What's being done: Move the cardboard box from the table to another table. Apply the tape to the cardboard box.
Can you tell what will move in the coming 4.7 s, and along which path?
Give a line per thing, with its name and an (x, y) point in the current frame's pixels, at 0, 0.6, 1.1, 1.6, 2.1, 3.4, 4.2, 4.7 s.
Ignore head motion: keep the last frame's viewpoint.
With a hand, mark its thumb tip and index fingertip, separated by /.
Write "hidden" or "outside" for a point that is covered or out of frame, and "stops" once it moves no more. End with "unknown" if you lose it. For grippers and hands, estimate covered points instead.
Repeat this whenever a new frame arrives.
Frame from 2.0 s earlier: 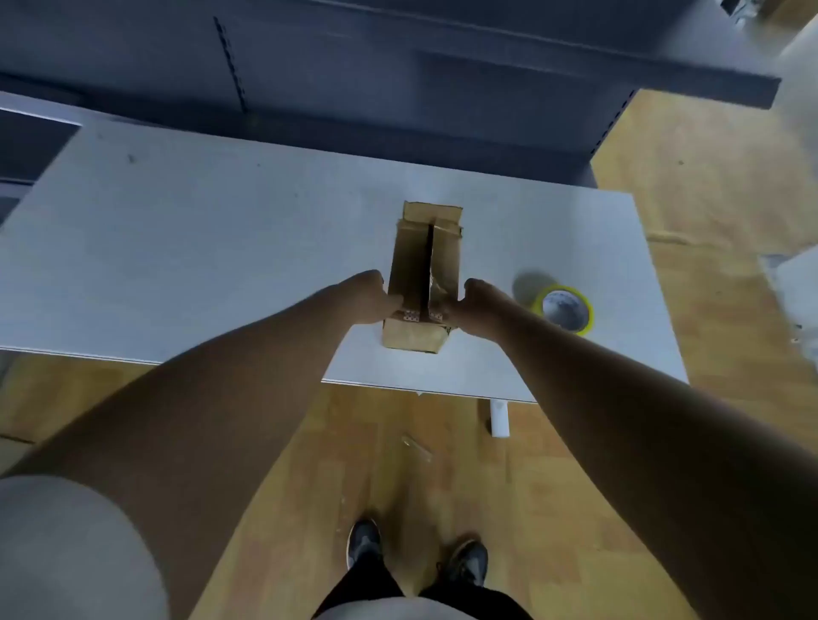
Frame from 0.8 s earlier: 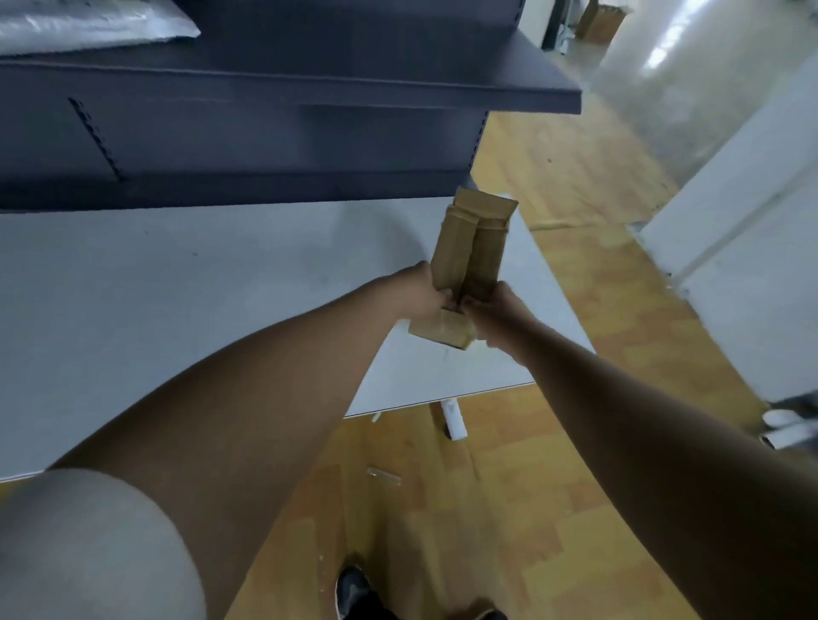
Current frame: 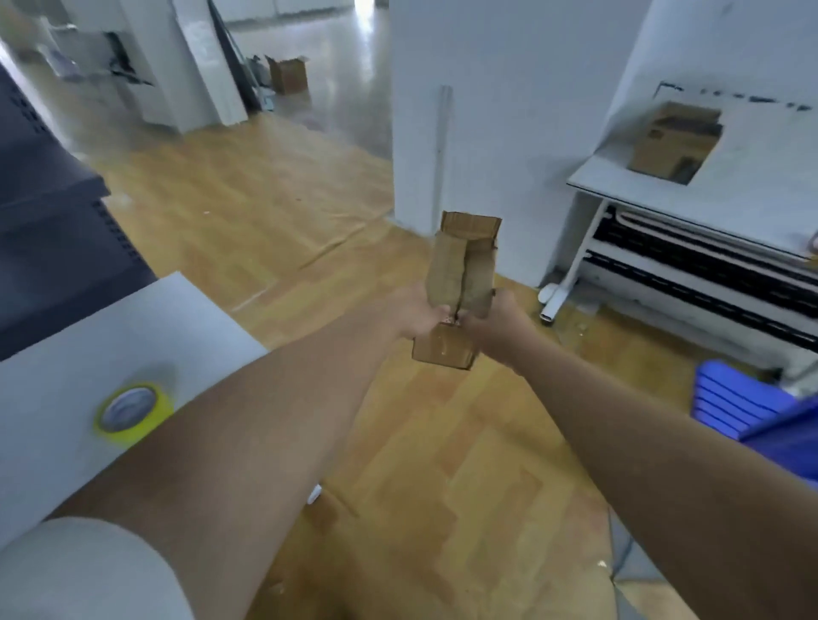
small narrow cardboard box: (460, 286) (636, 241) (693, 210) (772, 178) (788, 162) outside outside outside
left hand: (449, 306)/(439, 302) (628, 250)/(609, 235) (686, 211)/(676, 199) (770, 179)/(751, 164) (786, 162)/(771, 151) outside outside/(814, 174) outside
right hand: (459, 311)/(477, 305) (639, 254)/(650, 251) (696, 215)/(697, 215) (780, 183)/(793, 182) (796, 164)/(803, 162) outside outside outside

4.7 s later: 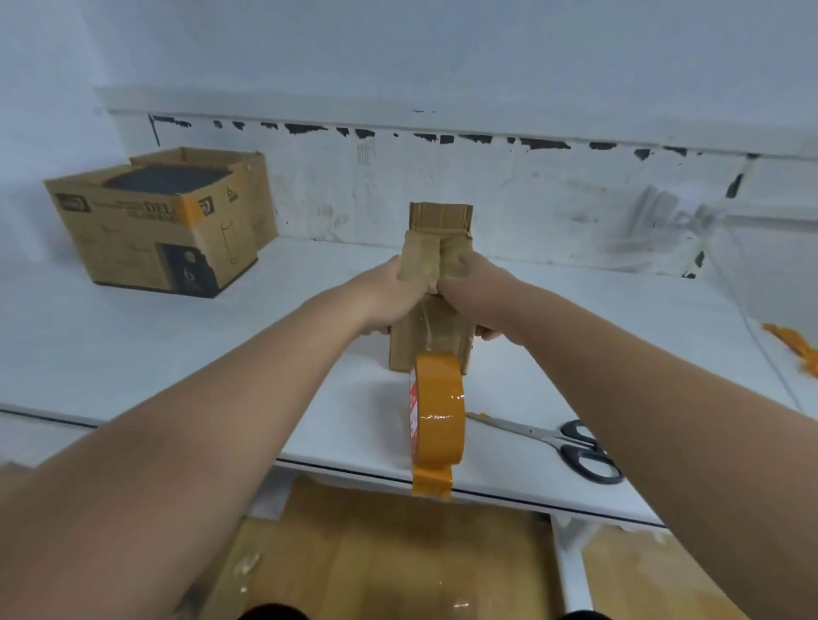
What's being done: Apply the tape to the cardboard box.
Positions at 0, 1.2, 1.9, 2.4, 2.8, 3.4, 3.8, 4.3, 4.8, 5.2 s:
orange tape roll: (437, 409) (437, 409) (433, 409) (443, 420) (443, 420) (445, 432) (436, 429) (429, 431) (440, 437) (443, 447)
left hand: (429, 273)/(419, 270) (423, 265)/(387, 258) (377, 431)/(383, 451) (435, 483)/(435, 491) (429, 492)/(432, 503) (418, 534)/(429, 566) (413, 552)/(428, 598) (409, 533)/(419, 563) (417, 528)/(429, 556) (423, 498)/(430, 521)
right hand: (436, 280)/(443, 279) (449, 266)/(446, 274) (427, 347)/(434, 350) (420, 361)/(421, 357) (409, 391)/(420, 339) (419, 382)/(416, 350) (413, 380)/(409, 352) (409, 386)/(410, 357) (415, 391)/(416, 360) (446, 385)/(437, 341)

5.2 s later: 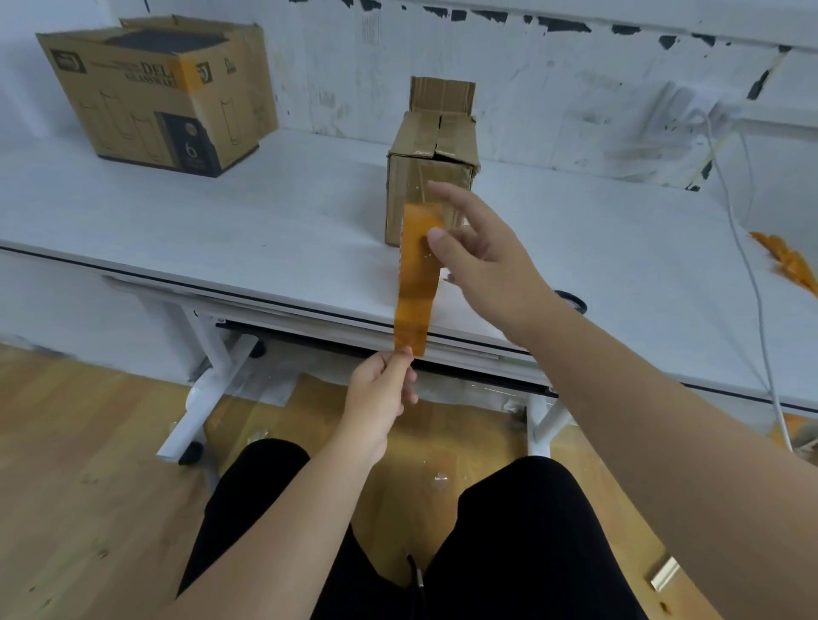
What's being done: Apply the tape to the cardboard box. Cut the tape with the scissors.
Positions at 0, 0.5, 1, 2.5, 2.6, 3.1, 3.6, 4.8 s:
black-handled scissors: (557, 302) (525, 301) (543, 326) (462, 357) (464, 358) (505, 336) (518, 299) (518, 301)
small piece of orange tape: hidden hidden hidden (395, 357) (391, 361) (367, 351) (350, 257) (423, 194)
left hand: (408, 349)/(412, 368) (406, 357)/(412, 369) (413, 355)/(416, 374) (397, 360)/(404, 376) (390, 365)/(397, 380) (374, 361)/(367, 369) (359, 267)/(361, 265) (418, 193)/(419, 177)
right hand: (431, 229)/(425, 188) (543, 306)/(556, 299) (574, 335)/(579, 341) (480, 357)/(501, 372) (483, 354)/(508, 368) (535, 336)/(530, 325) (560, 295)/(546, 289) (431, 169)/(422, 182)

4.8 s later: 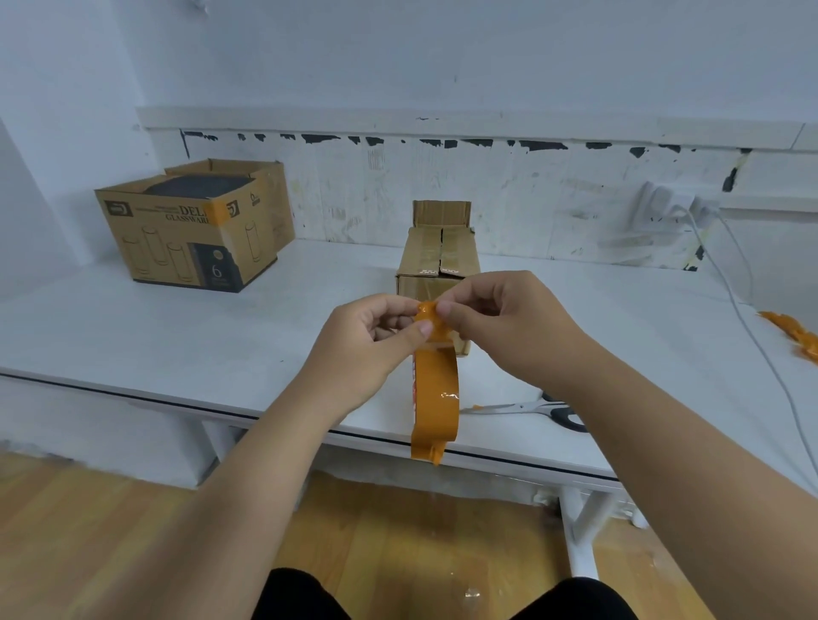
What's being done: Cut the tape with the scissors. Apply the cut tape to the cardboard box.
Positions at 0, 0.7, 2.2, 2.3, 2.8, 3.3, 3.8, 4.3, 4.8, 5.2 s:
small narrow cardboard box: (437, 268) (437, 268) (437, 268) (437, 268) (421, 271) (423, 273) (424, 272) stops
small piece of orange tape: (432, 321) (413, 304) (464, 319) (484, 324) (478, 291) (473, 290) (474, 288) (474, 292) (467, 305) (462, 305)
left hand: (427, 320)/(427, 303) (408, 297)/(410, 306) (432, 297)/(442, 282) (421, 292)/(431, 274) (435, 297)/(446, 275) (436, 299)/(443, 277) (435, 298)/(442, 281) (433, 304)/(443, 280) (439, 305)/(444, 280) (437, 305)/(445, 265)
right hand: (438, 299)/(430, 313) (417, 287)/(419, 295) (469, 308)/(470, 317) (483, 306)/(486, 324) (458, 302)/(480, 296) (446, 297)/(466, 293) (441, 297)/(471, 295) (445, 300)/(473, 295) (446, 314)/(465, 298) (443, 312)/(462, 295)

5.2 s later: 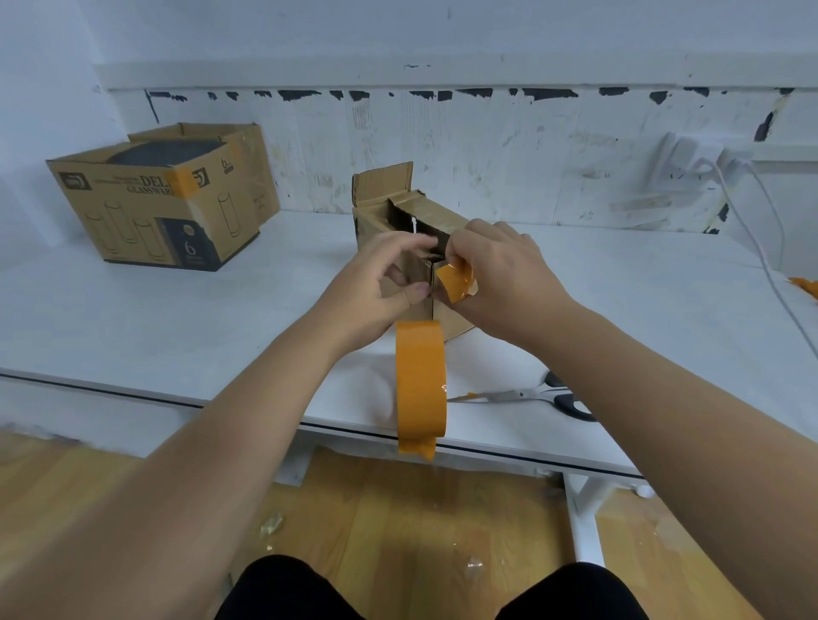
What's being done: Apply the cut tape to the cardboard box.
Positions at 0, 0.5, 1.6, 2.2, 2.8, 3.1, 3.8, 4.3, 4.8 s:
small piece of orange tape: (454, 281) (447, 280) (429, 297) (432, 283) (433, 279) stops
left hand: (425, 281)/(434, 236) (436, 279)/(433, 265) (425, 278)/(429, 279) (424, 271)/(426, 274) (420, 267)/(421, 273) (417, 266)/(421, 271) (421, 265)/(404, 269) (422, 273)/(428, 243) (419, 278)/(423, 244)
right hand: (433, 289)/(454, 269) (435, 288)/(446, 268) (415, 268)/(436, 271) (436, 270)/(438, 276) (438, 265)/(443, 269) (434, 263)/(442, 267) (434, 265)/(440, 241) (437, 272)/(437, 256) (437, 281)/(440, 256)

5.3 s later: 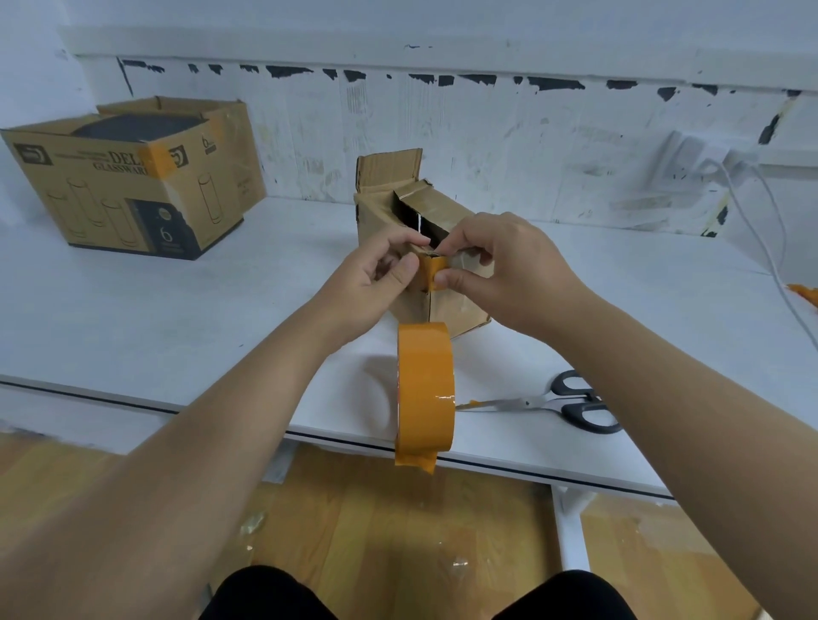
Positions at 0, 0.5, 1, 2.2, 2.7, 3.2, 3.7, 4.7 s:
small narrow cardboard box: (419, 238) (418, 237) (417, 236) (437, 235) (413, 249) (428, 250) stops
left hand: (417, 260)/(430, 241) (419, 256)/(431, 241) (425, 256)/(434, 243) (439, 265)/(433, 238) (342, 247)/(366, 233) (383, 267)/(395, 218) (396, 275)/(396, 236) (401, 269)/(400, 226)
right hand: (436, 269)/(437, 252) (437, 258)/(436, 255) (439, 256)/(439, 257) (492, 239)/(452, 210) (532, 262)/(506, 238) (420, 259)/(400, 223) (404, 265)/(394, 238) (404, 258)/(402, 251)

